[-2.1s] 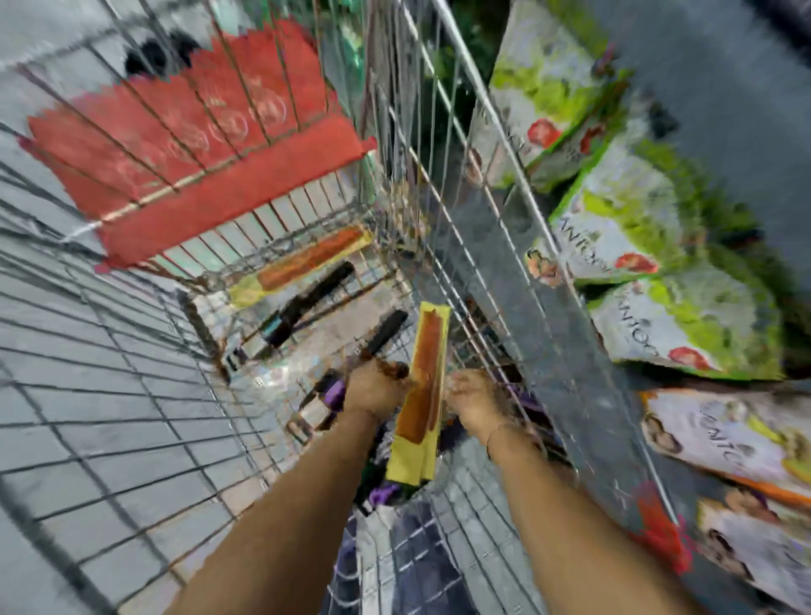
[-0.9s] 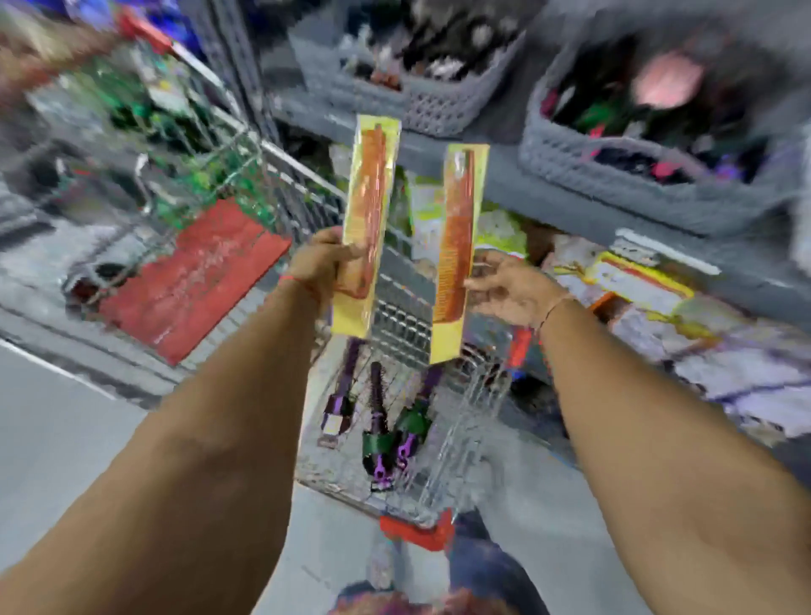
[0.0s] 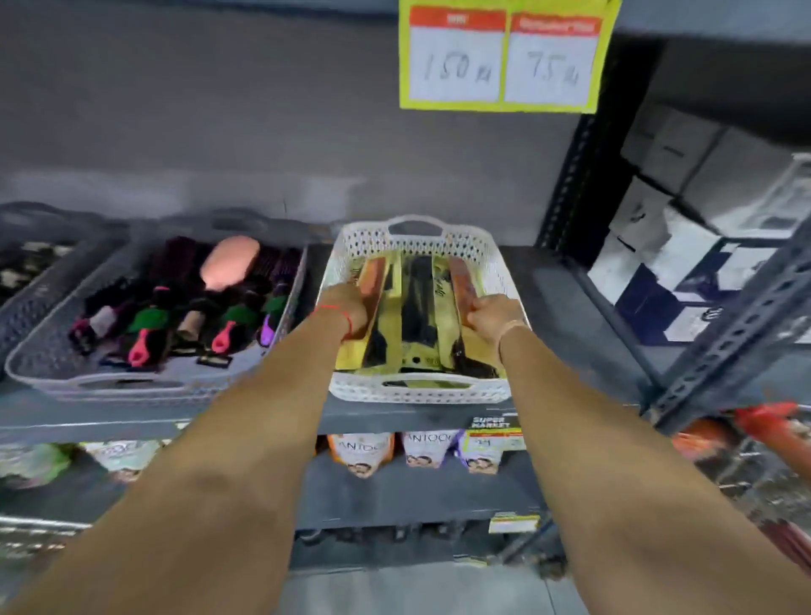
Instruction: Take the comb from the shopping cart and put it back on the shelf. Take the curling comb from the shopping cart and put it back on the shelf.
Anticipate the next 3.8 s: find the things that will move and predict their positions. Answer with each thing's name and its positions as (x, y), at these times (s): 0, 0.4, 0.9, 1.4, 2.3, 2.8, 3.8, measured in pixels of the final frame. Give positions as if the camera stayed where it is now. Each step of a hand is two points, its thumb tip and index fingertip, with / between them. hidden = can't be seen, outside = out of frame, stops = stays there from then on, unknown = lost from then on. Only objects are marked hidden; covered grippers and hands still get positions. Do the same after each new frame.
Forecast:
orange comb on yellow card: (367, 311) (340, 303) stops
orange comb on yellow card: (468, 314) (452, 301) stops
purple and black round brush: outside outside outside outside outside outside (127, 302)
purple and black round brush: outside outside outside outside outside (16, 582) (244, 304)
left hand: (363, 306)/(356, 303) (227, 241)/(246, 265) outside outside outside outside (108, 307)/(87, 309)
right hand: (481, 313)/(476, 308) (339, 220)/(338, 252) outside outside outside outside/(33, 614) (268, 308)/(278, 305)

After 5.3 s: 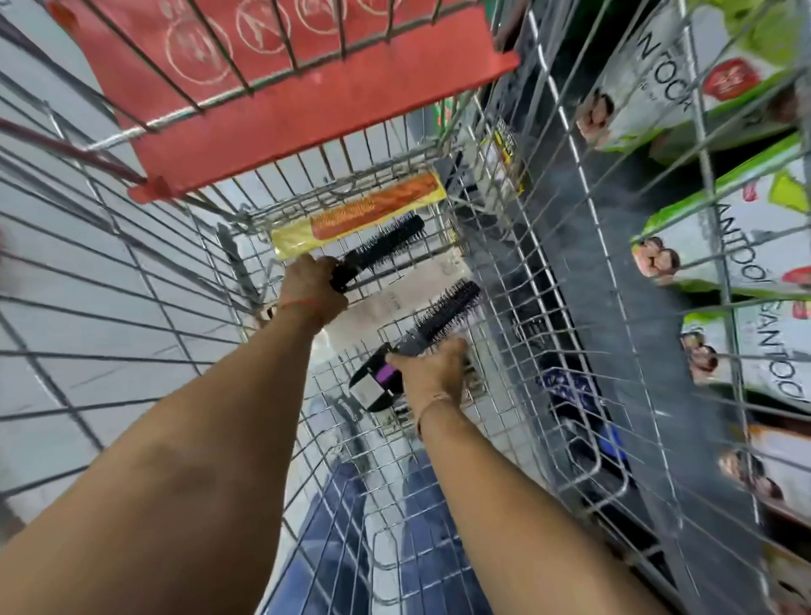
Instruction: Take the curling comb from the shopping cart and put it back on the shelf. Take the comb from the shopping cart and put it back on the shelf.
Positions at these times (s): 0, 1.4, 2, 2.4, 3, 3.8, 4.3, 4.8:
teal and black round brush: (348, 266) (408, 298) hidden hidden hidden hidden hidden hidden
purple round brush with white label: (413, 346) (477, 333) outside hidden outside hidden hidden hidden
orange comb on yellow card: (360, 213) (360, 213) (360, 213) (360, 213) (360, 213) (360, 213) (364, 207) (362, 232)
orange comb on white-backed yellow card: (390, 304) (390, 304) (390, 304) (390, 304) (390, 304) (390, 304) (390, 304) (461, 344)
left hand: (343, 289)/(336, 263) (400, 333)/(406, 332) unknown
right hand: (396, 357)/(430, 342) (473, 385)/(489, 373) unknown

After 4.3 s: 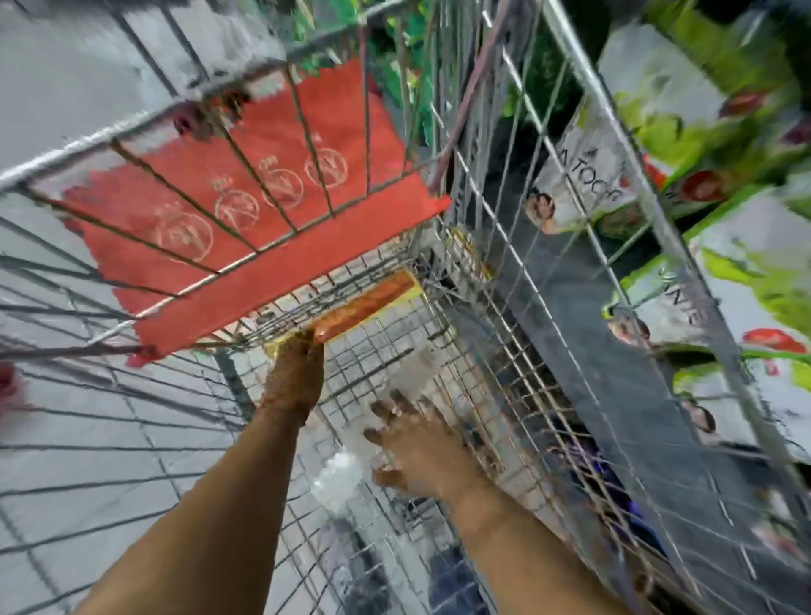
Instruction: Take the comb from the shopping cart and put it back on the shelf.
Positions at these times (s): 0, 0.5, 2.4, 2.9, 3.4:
orange comb on yellow card: (347, 314) (348, 335) hidden hidden hidden
orange comb on white-backed yellow card: (378, 420) (455, 436) hidden hidden hidden
left hand: (315, 338)/(312, 332) (341, 372)/(318, 347) unknown
right hand: (374, 468)/(372, 429) (435, 459)/(474, 432) unknown

